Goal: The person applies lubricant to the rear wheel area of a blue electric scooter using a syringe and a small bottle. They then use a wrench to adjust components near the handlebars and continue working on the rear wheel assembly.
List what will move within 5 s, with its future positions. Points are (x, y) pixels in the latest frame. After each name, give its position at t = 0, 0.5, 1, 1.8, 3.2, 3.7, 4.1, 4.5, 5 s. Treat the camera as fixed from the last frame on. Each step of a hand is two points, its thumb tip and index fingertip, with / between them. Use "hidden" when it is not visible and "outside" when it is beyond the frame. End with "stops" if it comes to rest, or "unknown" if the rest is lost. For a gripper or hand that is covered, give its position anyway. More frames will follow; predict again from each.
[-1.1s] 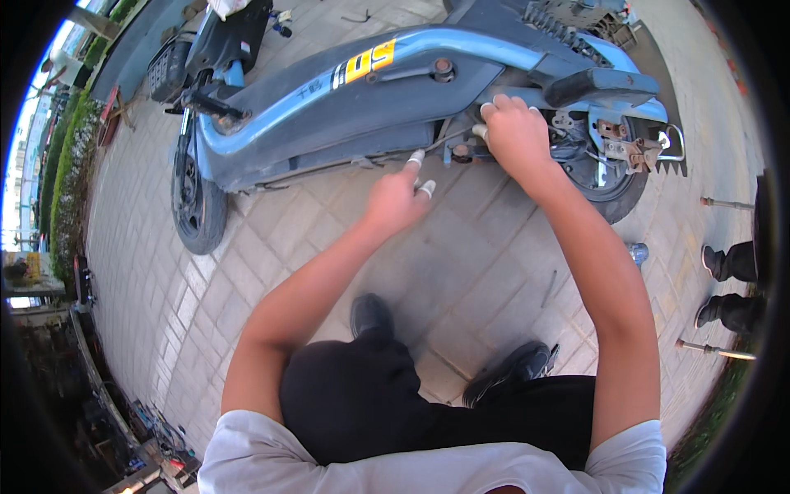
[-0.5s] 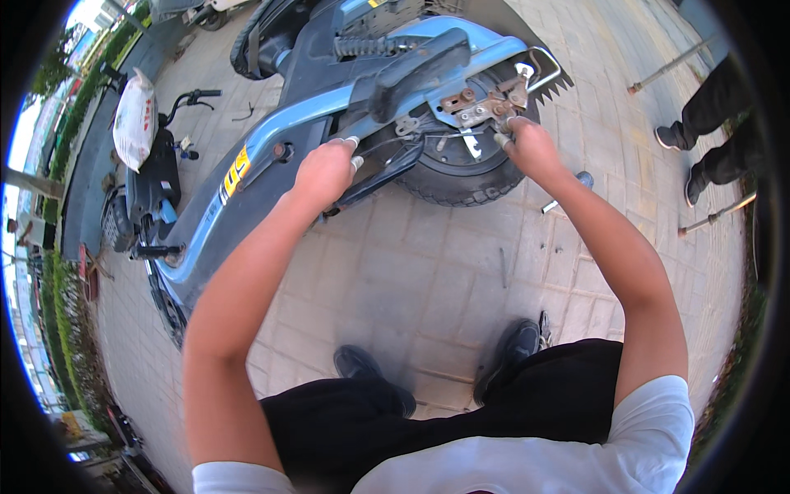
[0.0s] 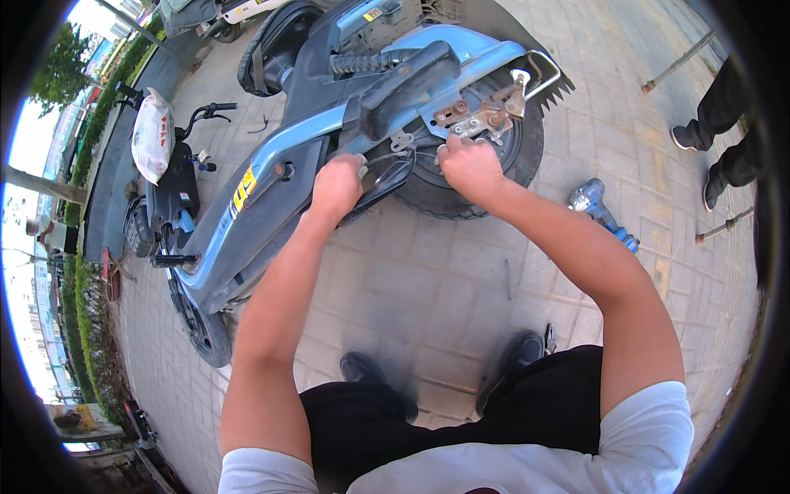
gray brake cable with metal rod end: (397, 154) (396, 149) (397, 151) (448, 168) (410, 152) (402, 150) (405, 150) (403, 152) (391, 150)
long metal coil spring: (507, 279) (507, 279) (507, 279) (507, 279) (507, 279) (513, 268) (504, 199) (475, 188) (440, 170)
left hand: (349, 173)/(358, 161) (356, 162)/(365, 152) (357, 172)/(358, 171) (397, 169)/(400, 171) (437, 170)/(443, 169) (435, 169)/(444, 171) (438, 166)/(447, 168) (438, 166)/(447, 167) (417, 154)/(421, 157)
right hand: (452, 164)/(454, 161) (457, 173)/(456, 169) (463, 166)/(462, 164) (488, 169)/(496, 159) (498, 208)/(514, 212) (507, 265)/(513, 259) (506, 206)/(512, 198) (474, 195)/(474, 191) (463, 186)/(462, 188)

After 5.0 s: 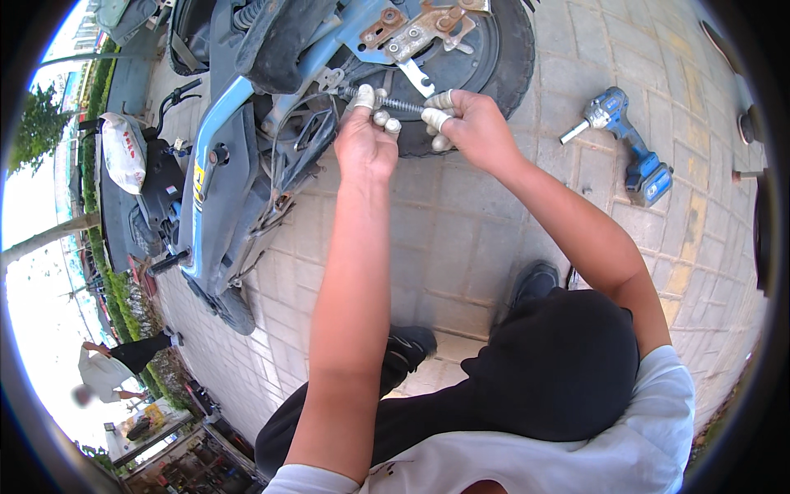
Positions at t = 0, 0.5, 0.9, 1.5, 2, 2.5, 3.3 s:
long metal coil spring: (389, 103) (368, 97) (361, 99) (354, 104) (355, 100) (371, 100) hidden
small metal barrel pin: (586, 189) (586, 189) (586, 189) (586, 189) (586, 191) (475, 89) hidden
left hand: (361, 88)/(369, 90) (401, 95)/(410, 108) (398, 95)/(398, 119) (368, 100)/(369, 129) (378, 96)/(383, 120) (397, 97)/(408, 110) (416, 83)/(428, 81)
right hand: (425, 116)/(427, 118) (427, 125)/(426, 120) (430, 129)/(429, 121) (493, 167)/(497, 159) (596, 197)/(593, 188) (489, 94)/(481, 80) (459, 79)/(463, 68)

